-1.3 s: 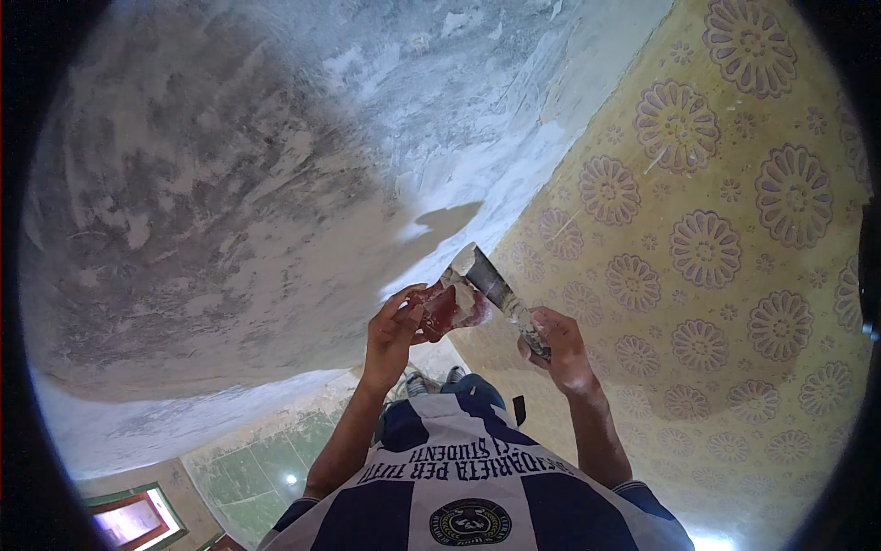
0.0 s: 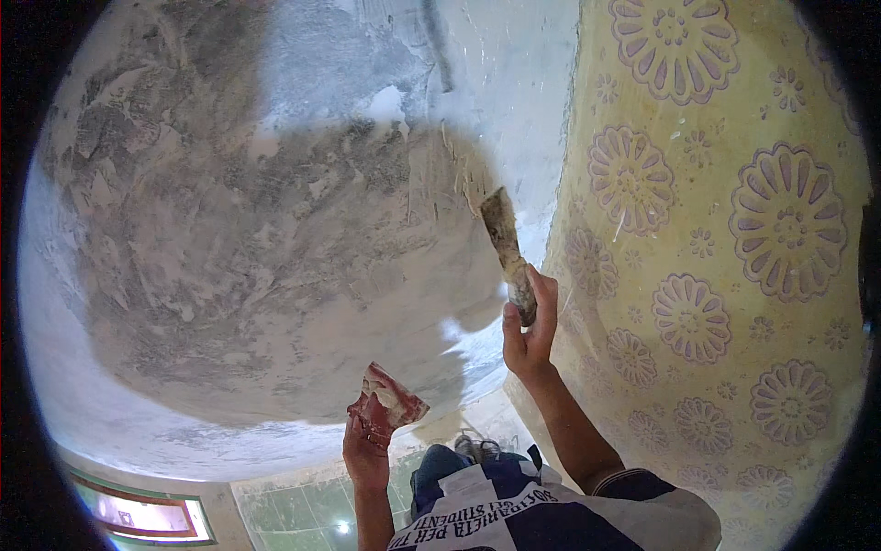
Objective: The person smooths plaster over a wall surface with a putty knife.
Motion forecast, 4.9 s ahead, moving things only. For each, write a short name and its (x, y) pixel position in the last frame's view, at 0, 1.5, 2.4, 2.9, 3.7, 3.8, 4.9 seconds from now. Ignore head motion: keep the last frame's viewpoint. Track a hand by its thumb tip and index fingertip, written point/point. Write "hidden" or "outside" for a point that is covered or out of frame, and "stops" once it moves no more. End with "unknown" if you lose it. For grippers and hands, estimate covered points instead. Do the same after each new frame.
narrow metal putty knife: (511, 258) (484, 268) (495, 242) (490, 248) (489, 283) stops
right hand: (510, 303)/(528, 266) (482, 300)/(502, 273) (491, 281)/(514, 252) (485, 285)/(508, 257) (486, 312)/(505, 288) stops

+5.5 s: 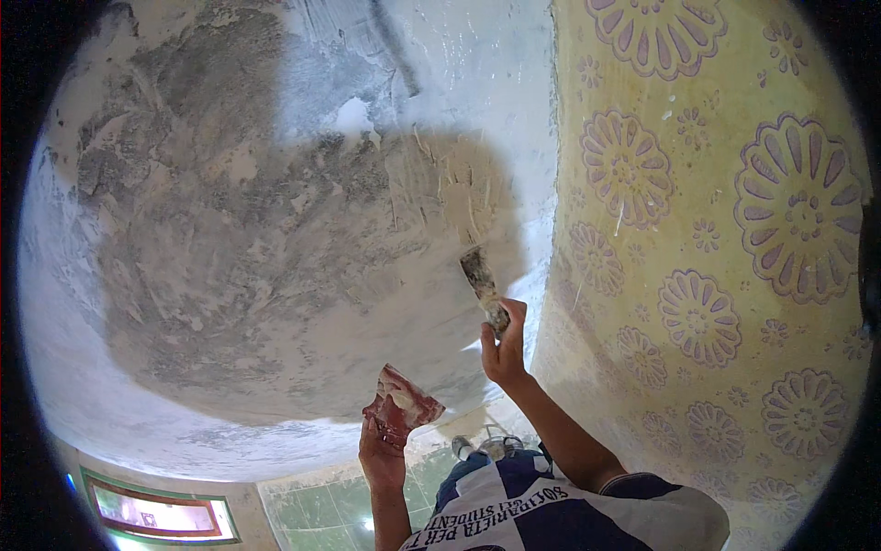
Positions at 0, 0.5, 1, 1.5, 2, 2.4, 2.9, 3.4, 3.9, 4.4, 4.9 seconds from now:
narrow metal putty knife: (486, 291) (491, 272) (498, 246) (494, 229) (476, 374) (474, 395) (427, 443) (470, 407) (439, 427) (423, 420) (446, 402)
wide red plaster scraper: (399, 406) (403, 402) (402, 405) (406, 403) (424, 400) (405, 410) (384, 419) (349, 414) (376, 422) (374, 429) (349, 425)
left hand: (369, 421)/(376, 402) (372, 419)/(380, 399) (370, 419)/(379, 401) (375, 419)/(384, 398) (385, 400)/(401, 388) (368, 406)/(385, 394) (351, 413)/(370, 402) (322, 422)/(333, 412) (352, 434)/(351, 424) (341, 430)/(352, 421) (321, 426)/(335, 418)
right hand: (485, 323)/(501, 297) (490, 306)/(507, 279) (496, 289)/(514, 261) (495, 278)/(515, 246) (506, 369)/(498, 376) (495, 392)/(501, 389) (451, 431)/(454, 446) (489, 409)/(492, 423) (465, 443)/(458, 448) (440, 441)/(432, 416) (470, 422)/(453, 408)

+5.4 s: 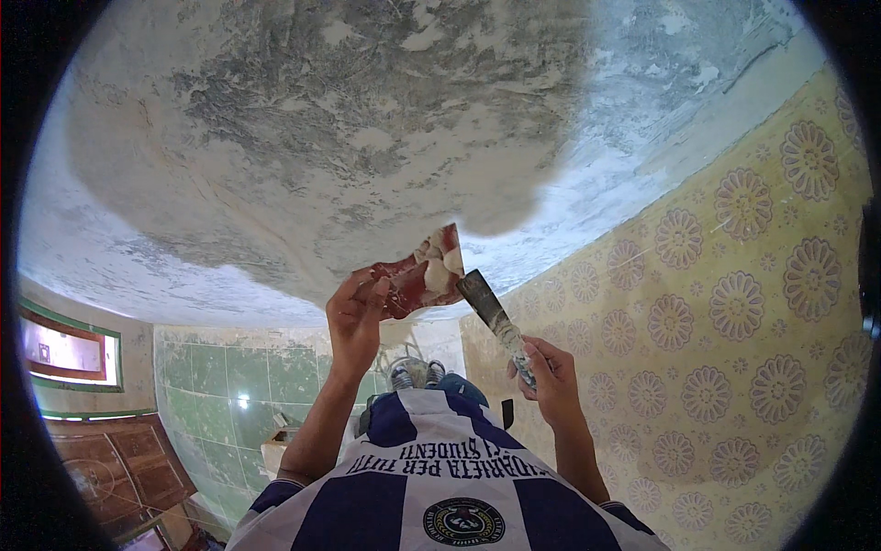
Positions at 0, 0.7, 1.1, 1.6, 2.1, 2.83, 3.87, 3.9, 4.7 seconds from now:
narrow metal putty knife: (498, 322) (497, 305) (525, 295) (493, 324) (518, 309) (524, 311) (504, 307) (505, 307) (497, 329)
wide red plaster scraper: (421, 277) (424, 302) (410, 286) (425, 284) (427, 304) (398, 284) (419, 298) (419, 302) (401, 281)
left hand: (381, 283)/(382, 268) (381, 287)/(396, 283) (374, 276)/(390, 272) (388, 290)/(390, 278) (387, 297)/(396, 289) (359, 286)/(369, 281) (379, 298)/(385, 293) (380, 297)/(388, 293) (364, 288)/(369, 281)
right hand: (527, 347)/(509, 340) (514, 334)/(515, 305) (545, 321)/(542, 300) (519, 347)/(502, 339) (529, 338)/(521, 318) (543, 341)/(534, 326) (520, 335)/(502, 324) (518, 337)/(506, 322) (529, 347)/(514, 339)

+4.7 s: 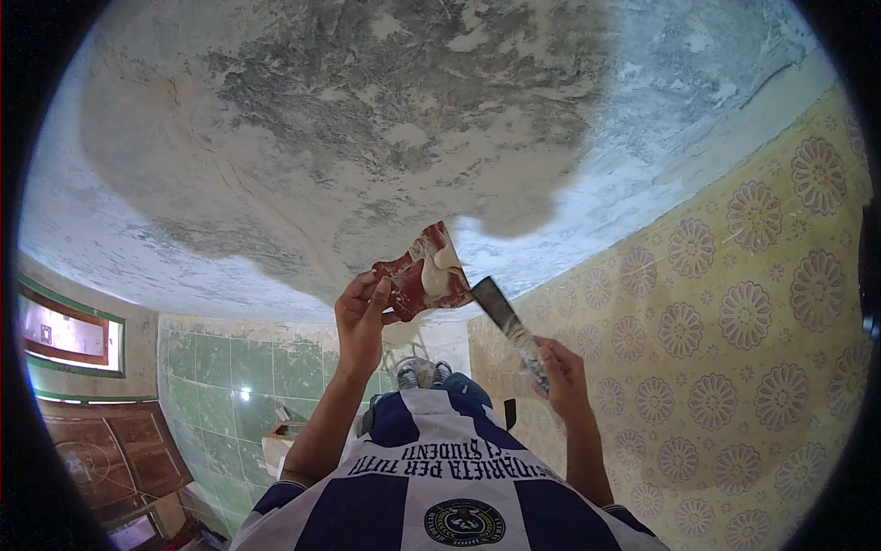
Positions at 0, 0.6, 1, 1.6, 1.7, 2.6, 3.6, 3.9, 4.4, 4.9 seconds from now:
narrow metal putty knife: (513, 329) (503, 319) (558, 294) (650, 251) (652, 245) (650, 189) (643, 194) (625, 211) stops
wide red plaster scraper: (423, 277) (440, 293) (427, 288) (447, 272) (454, 273) (461, 280) (463, 283) (460, 284) (466, 285) (474, 286)
left hand: (385, 282)/(390, 276) (415, 308)/(418, 295) (394, 296)/(399, 286) (414, 275)/(417, 267) (420, 277)/(423, 268) (428, 283)/(434, 278) (433, 285)/(438, 281) (430, 286)/(433, 282) (436, 285)/(440, 281) (445, 286)/(448, 284)
right hand: (544, 348)/(529, 340) (534, 338)/(514, 333) (587, 326)/(555, 314) (652, 286)/(641, 259) (653, 279)/(641, 253) (631, 219)/(657, 202) (623, 221)/(648, 208) (607, 234)/(630, 221) stops

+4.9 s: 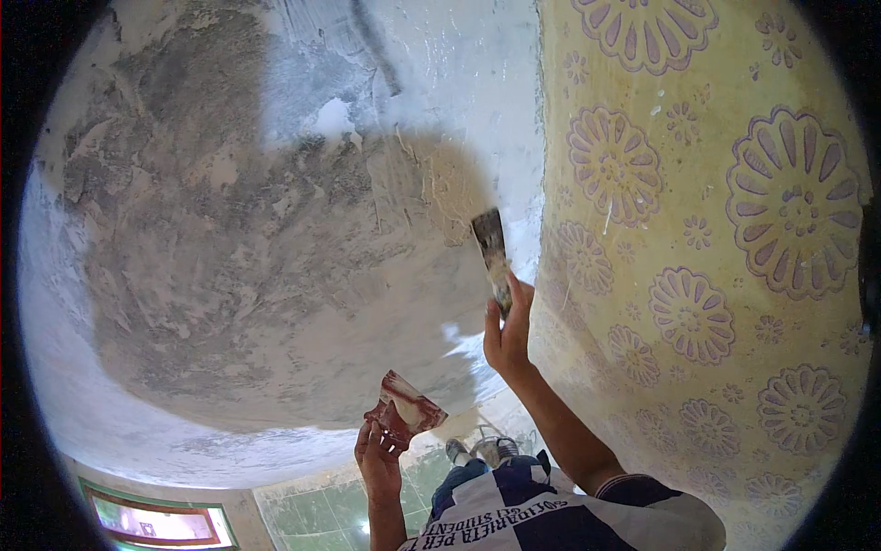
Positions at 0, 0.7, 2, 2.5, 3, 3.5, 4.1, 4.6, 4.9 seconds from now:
narrow metal putty knife: (496, 264) (482, 263) (485, 258) (493, 270) (494, 279) (490, 286) (491, 284) (487, 282) (482, 258)
right hand: (491, 301)/(509, 270) (474, 306)/(494, 271) (483, 305)/(499, 271) (492, 308)/(506, 279) (493, 315)/(505, 287) (492, 321)/(502, 294) (492, 318)/(502, 292) (488, 317)/(499, 291) (485, 300)/(497, 272)

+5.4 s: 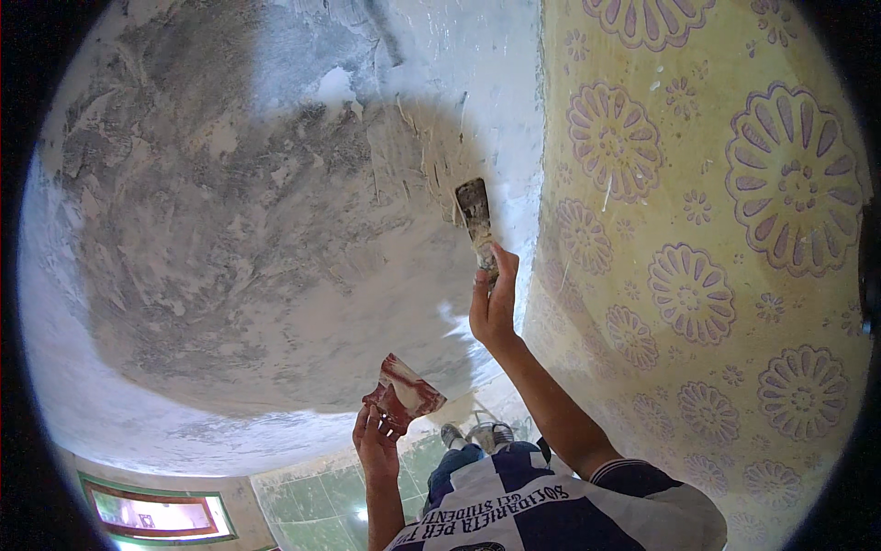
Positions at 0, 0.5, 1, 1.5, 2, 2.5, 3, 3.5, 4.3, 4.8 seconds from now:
narrow metal putty knife: (479, 231) (489, 228) (492, 231) (491, 227) (492, 194) (483, 254) (484, 264) (482, 266) (495, 237) (455, 392)
left hand: (371, 410)/(377, 402) (369, 410)/(374, 403) (370, 408)/(375, 403) (369, 408)/(375, 401) (369, 405)/(374, 399) (370, 407)/(375, 400) (376, 404)/(381, 395) (377, 403)/(384, 392) (362, 408)/(370, 398) (365, 387)/(381, 379)
right hand: (480, 275)/(494, 246) (491, 275)/(502, 248) (492, 272)/(505, 246) (493, 272)/(506, 245) (494, 250)/(508, 211) (486, 292)/(496, 260) (487, 302)/(496, 274) (484, 301)/(493, 276) (491, 283)/(507, 254) (471, 379)/(471, 390)

